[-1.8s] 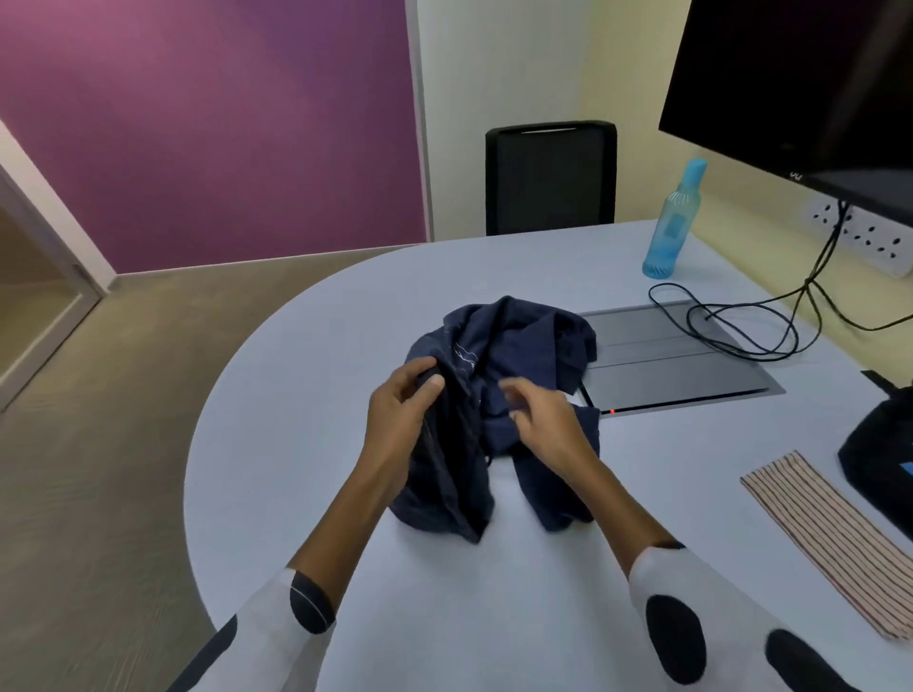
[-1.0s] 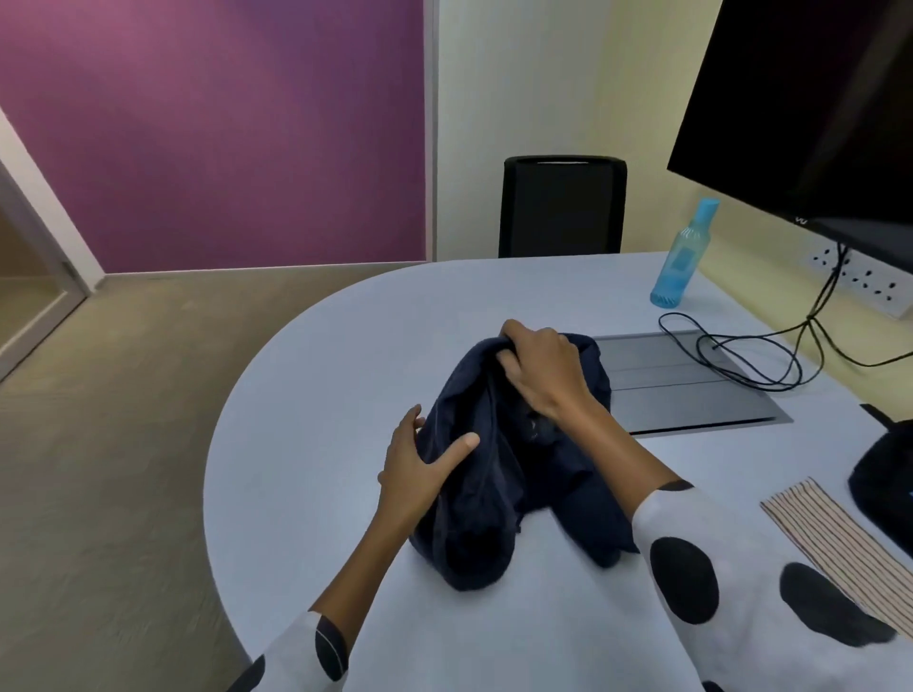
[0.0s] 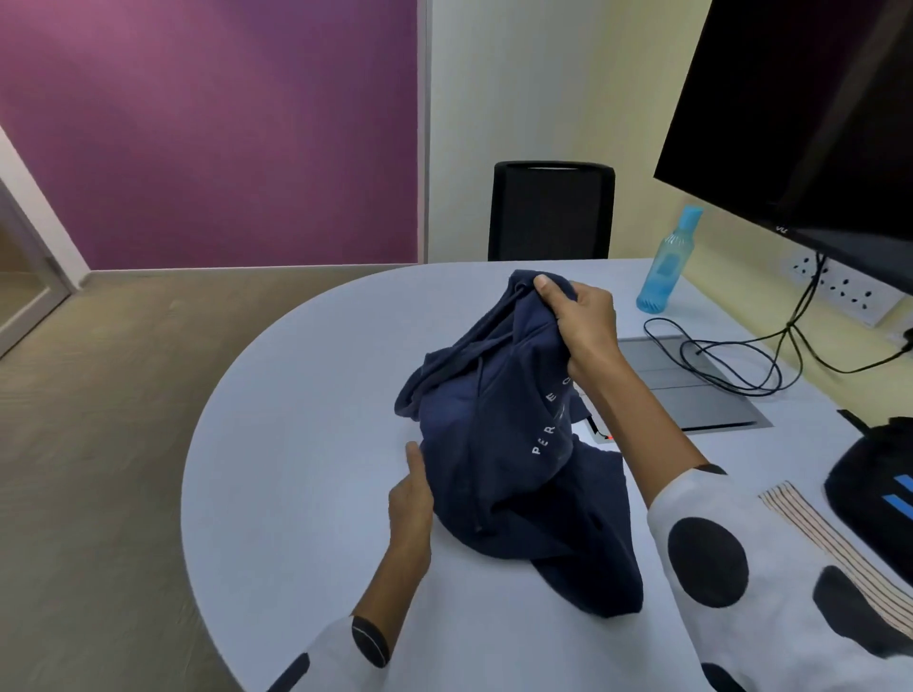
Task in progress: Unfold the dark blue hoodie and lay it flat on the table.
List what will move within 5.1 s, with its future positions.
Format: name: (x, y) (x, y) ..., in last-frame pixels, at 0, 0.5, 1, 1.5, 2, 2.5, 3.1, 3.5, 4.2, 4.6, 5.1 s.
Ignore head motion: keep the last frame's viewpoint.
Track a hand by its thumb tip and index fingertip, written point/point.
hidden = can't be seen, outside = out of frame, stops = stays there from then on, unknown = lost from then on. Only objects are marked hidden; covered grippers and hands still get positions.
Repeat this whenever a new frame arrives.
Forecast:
dark blue hoodie: (511, 442) (480, 446) (456, 427) (471, 431) (490, 469) (497, 446) (491, 466) (470, 434) (490, 453) (477, 444) (484, 444)
left hand: (435, 442)/(441, 472) (406, 386)/(414, 386) (395, 317)/(413, 334) (375, 289)/(365, 319) (397, 444)/(415, 488) (417, 422)/(426, 430) (471, 372)/(469, 323) (425, 326)/(432, 304) (552, 396)/(549, 351) (510, 316)/(508, 329) (539, 371)/(496, 302)
right hand: (538, 277)/(533, 294) (519, 393)/(518, 373) (501, 407)/(507, 395) (586, 309)/(580, 326) (566, 324)/(559, 338) (595, 289)/(582, 302) (464, 438)/(495, 412) (579, 453)/(577, 462) (522, 371)/(533, 358) (559, 398)/(564, 409) (554, 359)/(547, 359)

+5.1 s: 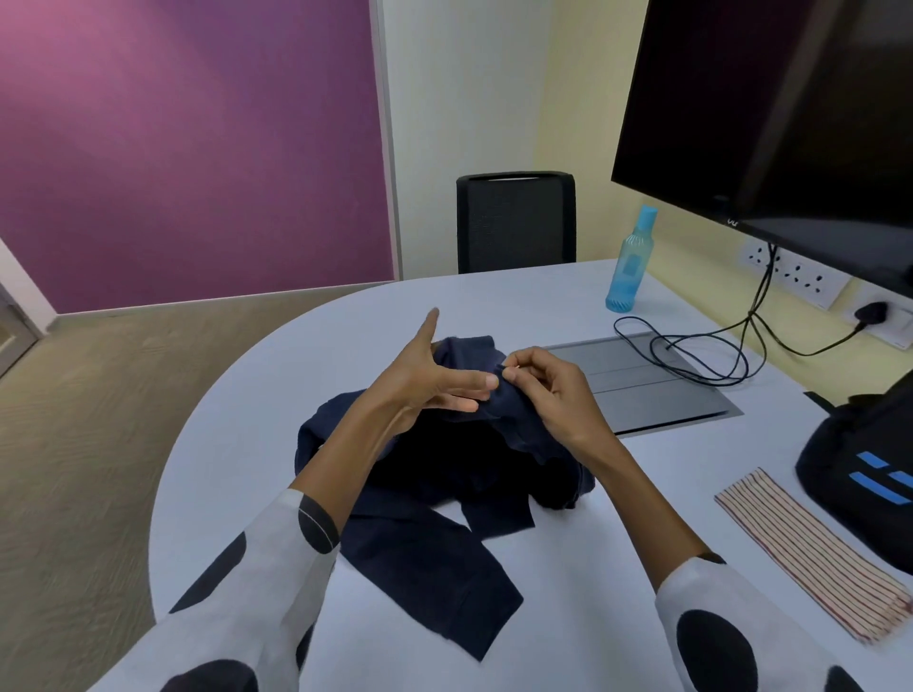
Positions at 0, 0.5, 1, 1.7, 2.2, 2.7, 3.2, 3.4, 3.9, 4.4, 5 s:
dark blue hoodie: (445, 464) (440, 456) (438, 446) (431, 443) (432, 459) (406, 475) (400, 470) (402, 464) (397, 473) (442, 467) (415, 422)
left hand: (492, 385)/(450, 319) (486, 327)/(488, 312) (412, 270)/(406, 261) (401, 259)/(394, 248) (439, 359)/(411, 306) (503, 407)/(473, 413) (505, 415)/(492, 445) (482, 467)/(480, 482) (485, 420)/(467, 425) (418, 435)/(428, 457) (393, 296)/(399, 297)
right hand: (508, 371)/(500, 373) (517, 437)/(530, 439) (569, 445)/(563, 445) (591, 479)/(592, 476) (562, 408)/(571, 428) (504, 354)/(499, 364) (478, 372)/(472, 332) (495, 314)/(500, 286) (485, 295)/(491, 268) (562, 283)/(570, 283) (634, 279)/(629, 279)

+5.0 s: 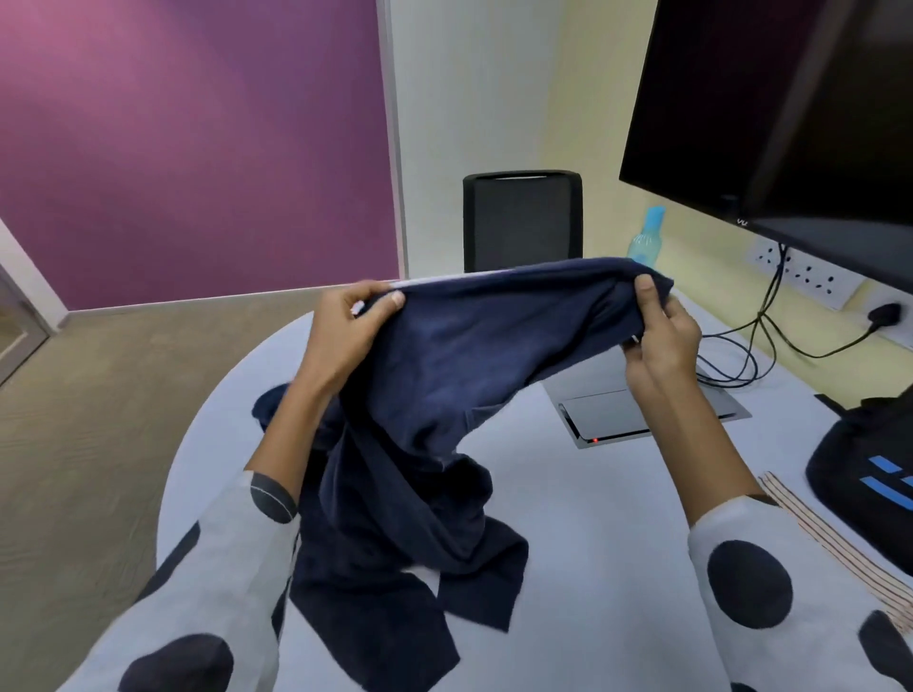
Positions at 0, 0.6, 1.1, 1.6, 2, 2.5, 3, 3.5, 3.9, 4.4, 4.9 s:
dark blue hoodie: (421, 421) (424, 496) (444, 458) (454, 422) (477, 476) (485, 425) (502, 345) (515, 320) (494, 459) (467, 465) (446, 386)
left hand: (399, 295)/(406, 296) (484, 378)/(486, 370) (378, 455)/(372, 424) (349, 308)/(368, 284) (488, 452)/(481, 408) (345, 370)/(360, 379) (360, 213)/(400, 238) (329, 222)/(357, 237) (408, 449)/(416, 461) (424, 501)/(414, 475) (404, 401)/(412, 385)
right hand: (642, 279)/(637, 278) (478, 430)/(481, 419) (578, 301)/(578, 295) (608, 294)/(617, 284) (549, 335)/(557, 325) (664, 346)/(670, 342) (747, 255)/(753, 256) (758, 242)/(753, 250) (610, 411)/(620, 416) (540, 507)/(543, 501) (511, 417)/(518, 406)

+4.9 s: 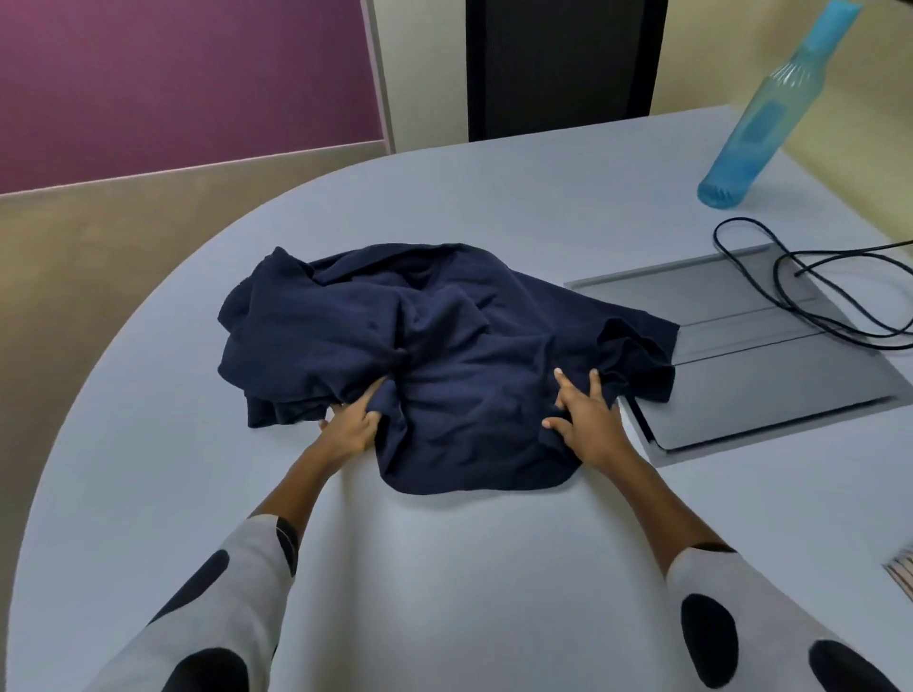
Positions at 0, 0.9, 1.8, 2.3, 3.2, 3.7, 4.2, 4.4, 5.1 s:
dark blue hoodie: (445, 364) (530, 498) (536, 579) (538, 576) (544, 581) (537, 560) (521, 536) (514, 530) (521, 504)
left hand: (378, 401)/(391, 364) (256, 619)/(292, 533) outside outside outside outside/(648, 654) outside/(641, 654) (628, 598)/(595, 537) (599, 561)/(581, 501)
right hand: (547, 411)/(557, 387) (833, 655)/(878, 649) outside outside outside/(721, 633) (687, 596)/(707, 533) (664, 513)/(685, 462) (666, 494)/(684, 471) (658, 410)/(692, 375)

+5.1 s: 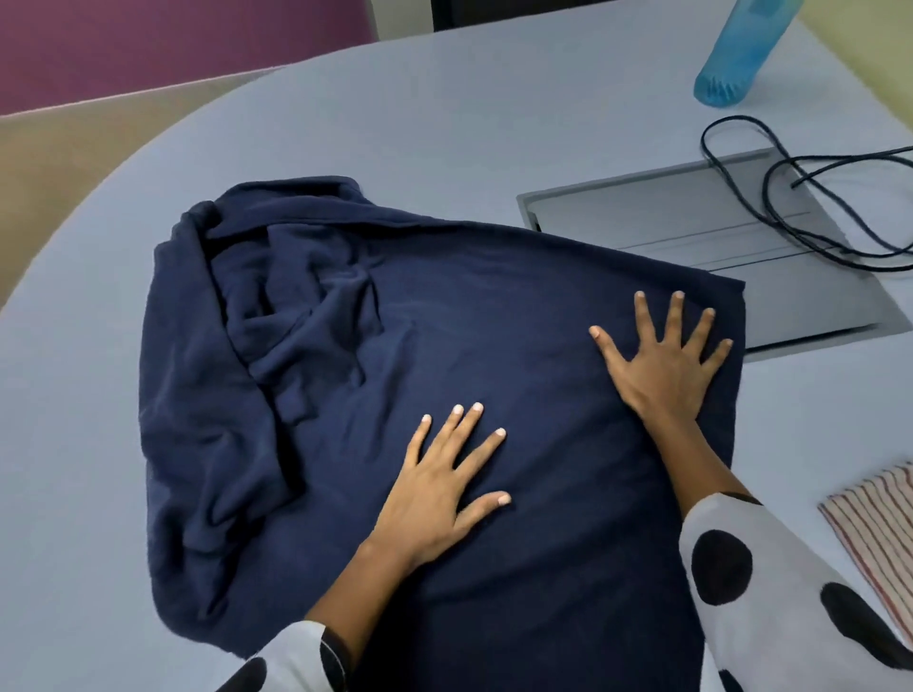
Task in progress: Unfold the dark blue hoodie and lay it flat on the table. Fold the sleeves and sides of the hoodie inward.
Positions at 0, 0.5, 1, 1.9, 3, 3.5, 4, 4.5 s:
dark blue hoodie: (435, 428) (429, 428) (408, 461) (360, 449) (372, 437) (329, 427) (320, 416) (337, 404)
left hand: (502, 486)/(494, 427) (254, 483)/(231, 470) (199, 551)/(170, 592) (155, 462)/(162, 433) (188, 354)/(174, 344) (11, 290)/(45, 289) (91, 352)/(105, 312) (139, 361)/(129, 328)
right hand: (595, 334)/(643, 298) (395, 430)/(426, 371) (435, 426)/(470, 387) (230, 302)/(234, 284) (468, 236)/(487, 235) (389, 238)/(402, 235) (275, 339)/(285, 307) (320, 313)/(341, 286)

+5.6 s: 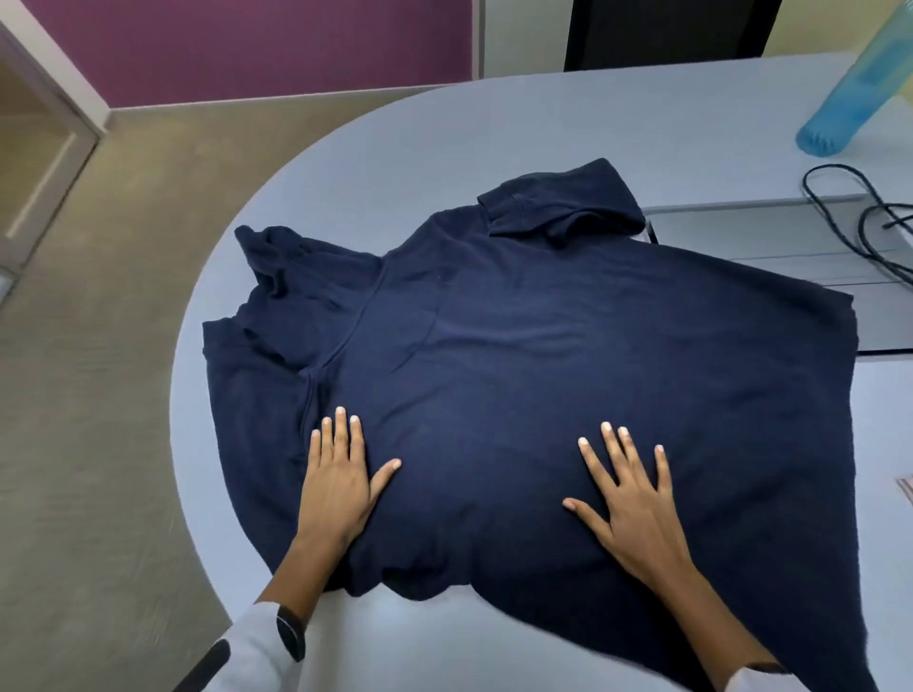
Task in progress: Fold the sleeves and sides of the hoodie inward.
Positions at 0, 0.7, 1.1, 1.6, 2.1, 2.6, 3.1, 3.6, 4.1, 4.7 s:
dark blue hoodie: (535, 407) (546, 434) (532, 424) (549, 349) (555, 323) (556, 347) (555, 352) (567, 350) (563, 354) (579, 373)
left hand: (392, 450)/(347, 436) (361, 578)/(353, 564) (321, 475)/(329, 463) (373, 306)/(372, 314) (455, 296)/(436, 287) (503, 442)/(507, 408) (494, 419)/(479, 396) (492, 423)/(469, 375) (370, 419)/(356, 420) (454, 310)/(451, 309)
right hand: (572, 491)/(590, 441) (651, 674)/(662, 614) outside/(766, 651) (841, 485)/(858, 477) (812, 420)/(840, 426) (878, 528)/outside (855, 514)/(888, 501) (655, 458)/(676, 422) (681, 463)/(699, 443) (418, 443)/(429, 417)

